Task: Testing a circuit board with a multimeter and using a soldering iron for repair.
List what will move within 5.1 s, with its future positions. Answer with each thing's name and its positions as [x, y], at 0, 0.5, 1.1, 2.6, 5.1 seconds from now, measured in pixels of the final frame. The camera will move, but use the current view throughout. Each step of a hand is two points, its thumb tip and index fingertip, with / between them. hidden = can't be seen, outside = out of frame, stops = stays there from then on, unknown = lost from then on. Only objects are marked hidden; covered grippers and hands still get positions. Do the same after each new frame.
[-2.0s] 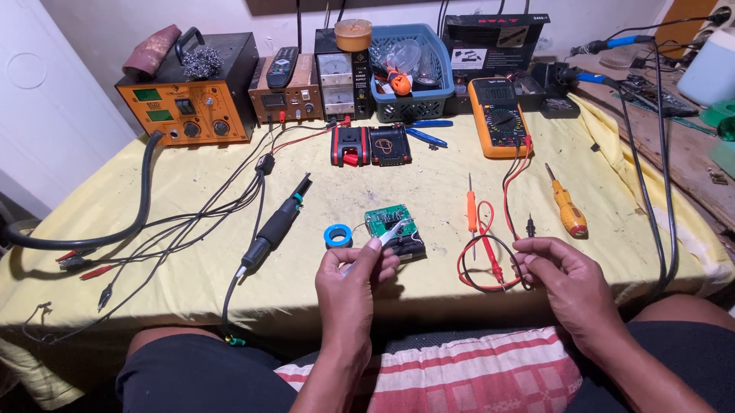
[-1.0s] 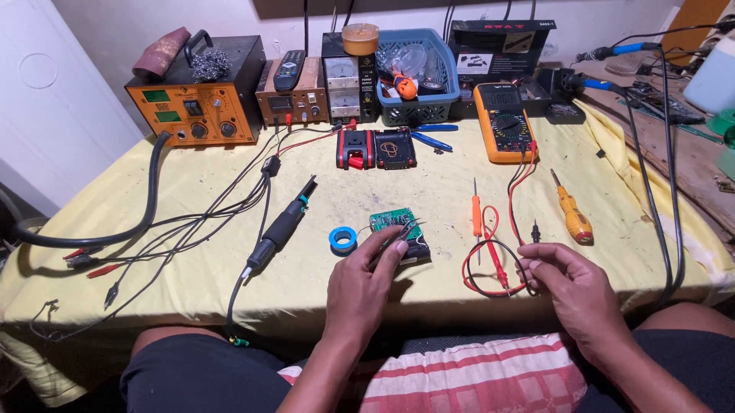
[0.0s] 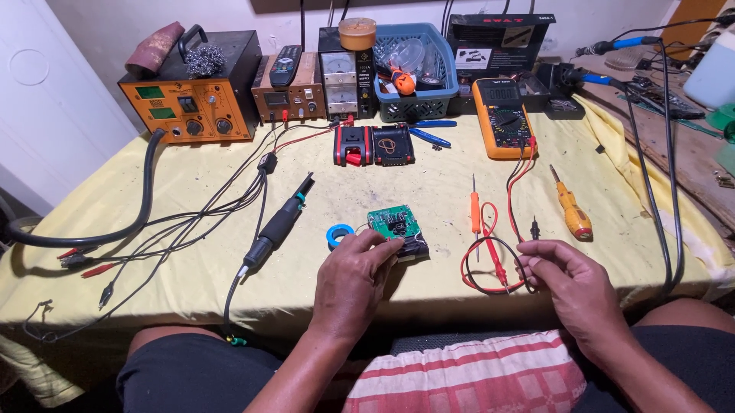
metal tweezers: hidden hidden hidden [346, 214] [343, 196]
left hand: [396, 254]/[402, 238] [399, 251]/[403, 240] [401, 251]/[403, 243] [341, 230]/[340, 202] [323, 210]/[330, 217]
right hand: [529, 261]/[518, 249] [530, 262]/[518, 248] [530, 260]/[519, 248] [552, 191]/[539, 182] unknown

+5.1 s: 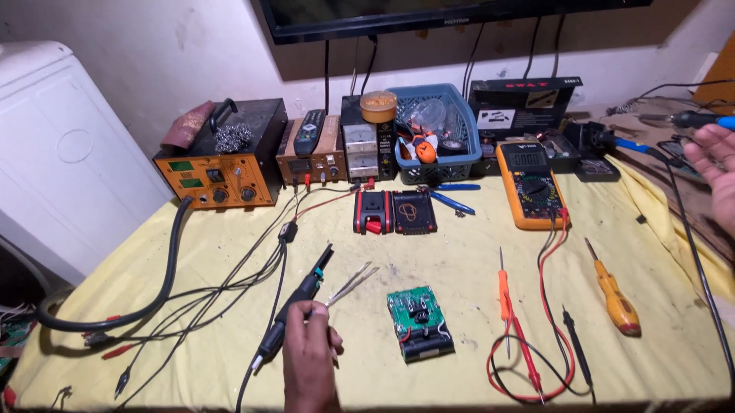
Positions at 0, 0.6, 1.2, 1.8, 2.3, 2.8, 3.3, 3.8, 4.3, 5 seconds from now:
metal tweezers: [343, 290] [331, 315] stops
blue solder wire spool: hidden [360, 372] [388, 383] [383, 375] [392, 371] [399, 369] [395, 372] [410, 378] [413, 377] [401, 379]
blue-handled soldering iron: hidden outside [571, 371] outside outside outside outside outside stops
green circuit board with battery: [419, 324] [419, 324] [397, 331] stops
red and black multimeter probe leads: [535, 356] [535, 356] [572, 370] [583, 346] stops
left hand: [321, 310]/[329, 316] [392, 346]/[382, 370] [411, 370]/[408, 383] [407, 373]/[412, 376] [407, 366]/[407, 385] [408, 364]/[409, 385] [406, 363]/[411, 380] [419, 371]/[427, 347] [422, 373]/[430, 346] [414, 371]/[411, 379]

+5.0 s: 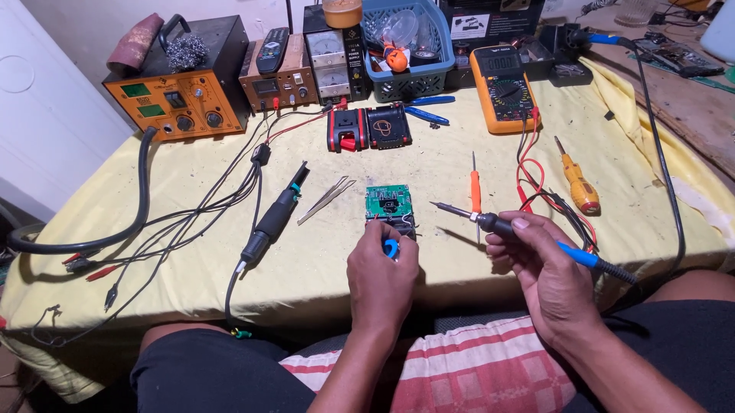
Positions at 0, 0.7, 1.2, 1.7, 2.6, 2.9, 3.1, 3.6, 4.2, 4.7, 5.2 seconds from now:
right hand: [517, 225]/[502, 216] [507, 232]/[496, 228] stops

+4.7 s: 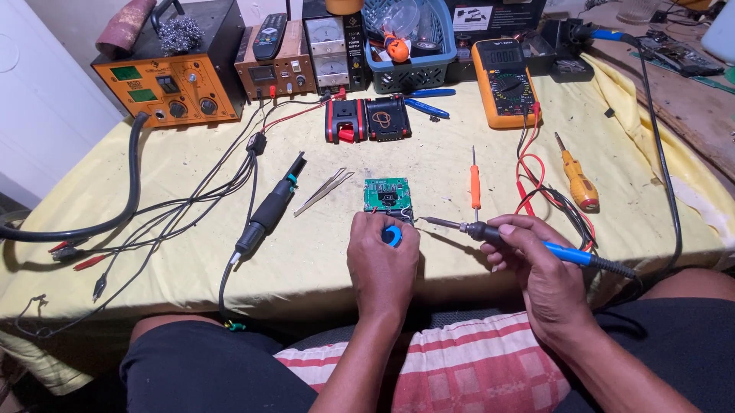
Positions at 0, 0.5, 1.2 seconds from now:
blue solder wire spool: [392, 235] [392, 236] [335, 225]
left hand: [400, 227]/[402, 235] [401, 227]/[403, 235] [348, 200]/[344, 215]

